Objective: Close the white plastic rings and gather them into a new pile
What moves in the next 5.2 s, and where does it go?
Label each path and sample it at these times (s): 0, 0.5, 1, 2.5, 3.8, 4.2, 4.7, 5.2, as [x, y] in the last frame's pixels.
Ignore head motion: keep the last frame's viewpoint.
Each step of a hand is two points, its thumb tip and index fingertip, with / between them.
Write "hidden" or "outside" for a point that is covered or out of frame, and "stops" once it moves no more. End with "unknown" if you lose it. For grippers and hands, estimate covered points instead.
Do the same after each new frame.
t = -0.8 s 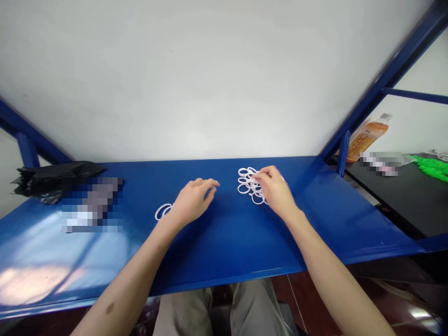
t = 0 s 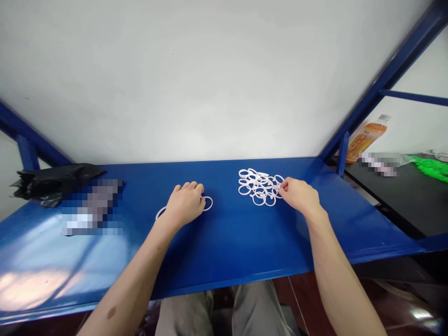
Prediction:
white plastic ring: [206, 203] [225, 202] [229, 199] [278, 177] hidden [271, 175] stops
white plastic ring: hidden hidden hidden hidden [204, 196] [229, 197] [232, 203] [234, 200]
white plastic ring: hidden hidden hidden hidden [201, 198] [219, 205] [219, 210] [212, 209]
left hand: [202, 196]/[201, 194] [223, 196]/[224, 193] [228, 195]/[230, 197] [223, 202]/[225, 199] [204, 189]/[205, 189] [222, 195]/[226, 190] [223, 200]/[231, 191] [217, 198]/[225, 198]
right hand: [282, 189]/[282, 190] [253, 183]/[255, 184] [235, 199]/[233, 200] [276, 177]/[272, 176] [261, 177]/[258, 177] [232, 196]/[229, 194] [233, 196]/[234, 201] [236, 194]/[235, 196]

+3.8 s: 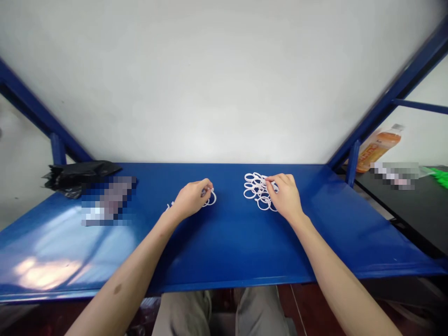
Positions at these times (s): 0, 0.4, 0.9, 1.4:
white plastic ring: [210, 197] [234, 199] [236, 206] [239, 203]
white plastic ring: [206, 199] [224, 206] [224, 211] [217, 210]
left hand: [210, 190]/[211, 190] [228, 197]/[231, 192] [228, 202]/[236, 194] [222, 200]/[230, 200]
right hand: [266, 181]/[264, 182] [237, 199]/[235, 196] [238, 198]/[239, 203] [241, 197]/[240, 199]

